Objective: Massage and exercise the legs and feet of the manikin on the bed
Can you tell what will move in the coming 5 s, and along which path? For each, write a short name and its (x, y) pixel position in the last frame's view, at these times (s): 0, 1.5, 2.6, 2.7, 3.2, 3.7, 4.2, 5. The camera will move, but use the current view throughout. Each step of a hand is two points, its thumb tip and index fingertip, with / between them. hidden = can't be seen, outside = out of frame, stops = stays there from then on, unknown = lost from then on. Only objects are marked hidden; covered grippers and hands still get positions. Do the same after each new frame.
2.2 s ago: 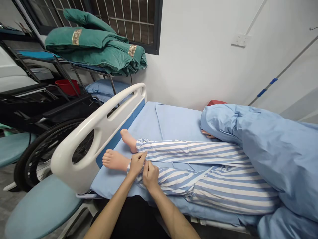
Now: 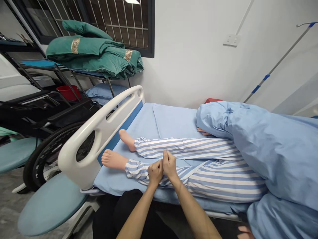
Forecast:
left hand: (161, 161)/(160, 170) (167, 148)/(163, 156) (180, 145)/(175, 154) (180, 149)/(173, 156) (179, 159)/(175, 168) (183, 151)/(178, 159) (194, 158)/(192, 167) (191, 153)/(187, 161)
right hand: (165, 152)/(165, 161) (167, 159)/(166, 166) (173, 166)/(174, 174) (172, 167)/(175, 175) (188, 143)/(191, 152) (188, 161)/(186, 169) (199, 158)/(198, 167) (191, 158)/(191, 166)

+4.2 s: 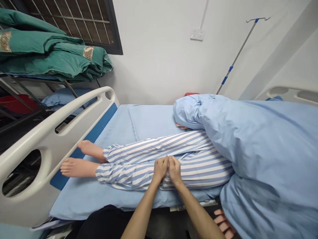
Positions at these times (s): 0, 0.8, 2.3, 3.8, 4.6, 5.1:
left hand: (168, 157)/(166, 167) (162, 153)/(159, 163) (173, 145)/(171, 154) (142, 153)/(139, 163) (133, 168)/(130, 179) (116, 155)/(110, 165)
right hand: (170, 156)/(171, 165) (164, 158)/(165, 166) (179, 158)/(178, 167) (183, 166)/(184, 175) (138, 165)/(142, 173) (138, 170)/(142, 178)

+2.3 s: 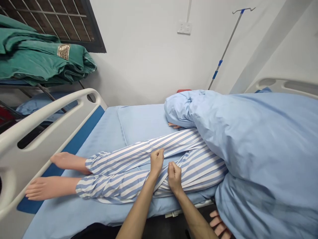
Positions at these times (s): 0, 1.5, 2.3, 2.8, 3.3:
left hand: (164, 149)/(162, 160) (129, 161)/(126, 173) (119, 180)/(116, 193) (100, 167)/(93, 178) (97, 188)/(90, 200)
right hand: (170, 163)/(170, 172) (175, 172)/(177, 181) (125, 176)/(130, 184) (124, 182)/(130, 191) (82, 176)/(88, 185)

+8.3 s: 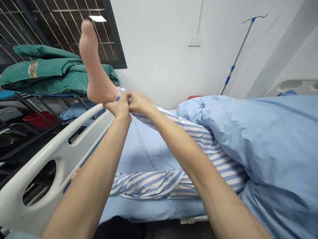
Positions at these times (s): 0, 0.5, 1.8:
manikin's right leg in striped pajamas: (166, 119) (162, 150) (162, 119)
left hand: (126, 93)/(111, 97) (127, 150)/(122, 154) (132, 78)/(114, 86)
right hand: (126, 105)/(128, 98) (127, 157)/(128, 151) (132, 95)/(137, 93)

